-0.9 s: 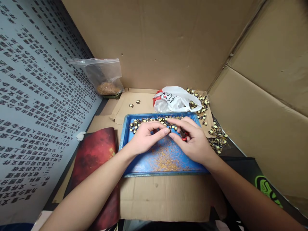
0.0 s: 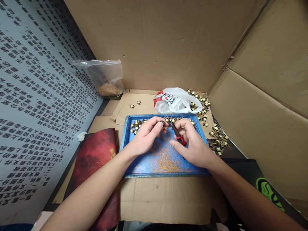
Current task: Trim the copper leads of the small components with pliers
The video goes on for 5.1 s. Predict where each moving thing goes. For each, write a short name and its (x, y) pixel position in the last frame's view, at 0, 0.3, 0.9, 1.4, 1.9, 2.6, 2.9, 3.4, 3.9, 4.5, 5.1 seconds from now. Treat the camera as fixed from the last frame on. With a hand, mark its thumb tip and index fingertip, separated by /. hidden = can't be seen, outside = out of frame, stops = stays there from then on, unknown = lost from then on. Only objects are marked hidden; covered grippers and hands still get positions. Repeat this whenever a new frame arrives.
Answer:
right hand: (171, 140)/(172, 131) (172, 133)/(166, 126) (172, 134)/(165, 126) (172, 133)/(166, 127) (172, 134)/(165, 127) (173, 134)/(165, 131) (173, 134)/(165, 130) (174, 132)/(167, 127) (173, 133)/(167, 129) (172, 134)/(168, 137) (173, 133)/(166, 127)

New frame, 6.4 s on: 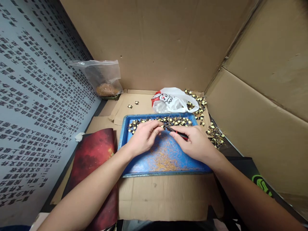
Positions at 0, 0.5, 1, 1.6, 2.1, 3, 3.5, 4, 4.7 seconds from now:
red-handled pliers: (176, 132) (176, 129) (176, 132) (176, 129) (186, 134) (187, 137) (185, 139) (185, 137) (189, 132)
small yellow-and-black component with copper leads: (163, 127) (162, 123) (163, 127) (161, 128) (168, 130) (169, 134) (168, 133) stops
left hand: (163, 128)/(163, 131) (161, 125)/(161, 130) (163, 128)/(162, 130) (163, 122)/(162, 131) (164, 126)/(168, 134) (169, 138)/(173, 133) (170, 134)/(169, 130) (170, 138)/(163, 129) (168, 131)/(168, 130)
right hand: (171, 133)/(166, 132) (170, 131)/(164, 124) (170, 133)/(163, 131) (172, 130)/(166, 121) (168, 135)/(168, 130) (168, 138)/(175, 140) (169, 136)/(171, 138) (170, 135)/(169, 131) (174, 132)/(174, 130)

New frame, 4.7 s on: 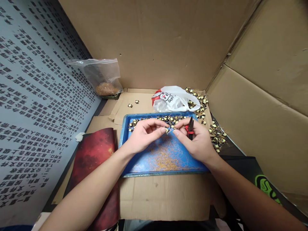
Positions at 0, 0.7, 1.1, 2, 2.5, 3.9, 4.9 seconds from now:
red-handled pliers: (191, 131) (189, 130) (187, 132) (187, 130) (187, 130) (185, 132) (184, 139)
right hand: (175, 131)/(175, 130) (174, 129)/(175, 130) (174, 133)/(176, 137) (173, 129)/(174, 131) (173, 131)/(173, 130) (172, 130)/(174, 133) (175, 135)/(174, 136)

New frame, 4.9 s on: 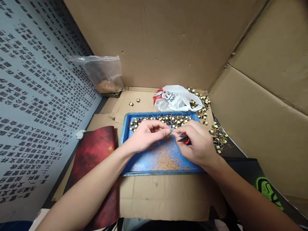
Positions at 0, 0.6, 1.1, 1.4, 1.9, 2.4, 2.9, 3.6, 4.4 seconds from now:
red-handled pliers: (185, 139) (182, 141) (184, 138) (184, 137) (183, 139) (184, 131) (186, 132) (192, 130) (185, 138)
left hand: (172, 132)/(171, 133) (171, 128)/(168, 132) (171, 126)/(166, 132) (171, 127)/(167, 131) (173, 134)/(169, 136) (173, 130)/(173, 130) (174, 131)/(173, 132) (172, 131)/(171, 132) (169, 127)/(169, 128)
right hand: (177, 134)/(176, 136) (176, 135)/(172, 137) (177, 133)/(174, 135) (176, 133)/(174, 135) (177, 134)/(173, 135) (171, 132)/(175, 134) (171, 133)/(174, 136) (176, 131)/(177, 126) (175, 135)/(169, 129)

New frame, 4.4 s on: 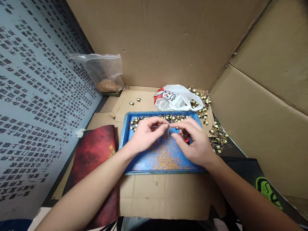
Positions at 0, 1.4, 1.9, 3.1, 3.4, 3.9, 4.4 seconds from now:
red-handled pliers: (186, 137) (189, 131) (190, 129) (192, 128) (191, 137) (193, 130) (190, 131)
right hand: (176, 134)/(170, 128) (175, 130)/(177, 134) (175, 127)/(179, 132) (177, 127)/(177, 129) (179, 130)/(177, 129) (177, 130)/(177, 133) (174, 133)/(175, 130)

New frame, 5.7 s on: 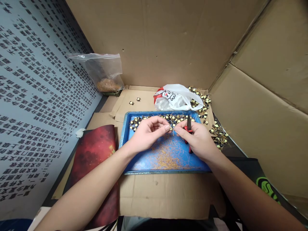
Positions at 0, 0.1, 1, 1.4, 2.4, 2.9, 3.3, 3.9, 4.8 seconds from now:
red-handled pliers: (189, 130) (189, 130) (191, 130) (191, 130) (191, 134) (190, 137) (190, 137) (192, 131) (188, 133)
small yellow-and-black component with copper leads: (171, 128) (172, 129) (173, 129) (173, 129) (171, 133) (171, 136) stops
left hand: (173, 128)/(169, 128) (173, 128)/(170, 129) (174, 129)/(170, 129) (175, 131)/(172, 129) (172, 130)/(169, 131) (173, 136)/(170, 134) (173, 137)/(170, 135) (174, 135)/(171, 133) (175, 134)/(170, 133)
right hand: (173, 128)/(177, 133) (173, 128)/(178, 133) (174, 129)/(176, 133) (176, 128)/(177, 132) (177, 130)/(175, 131) (177, 132)/(173, 133) (177, 133)/(175, 134) (176, 128)/(176, 127) (174, 133)/(174, 134)

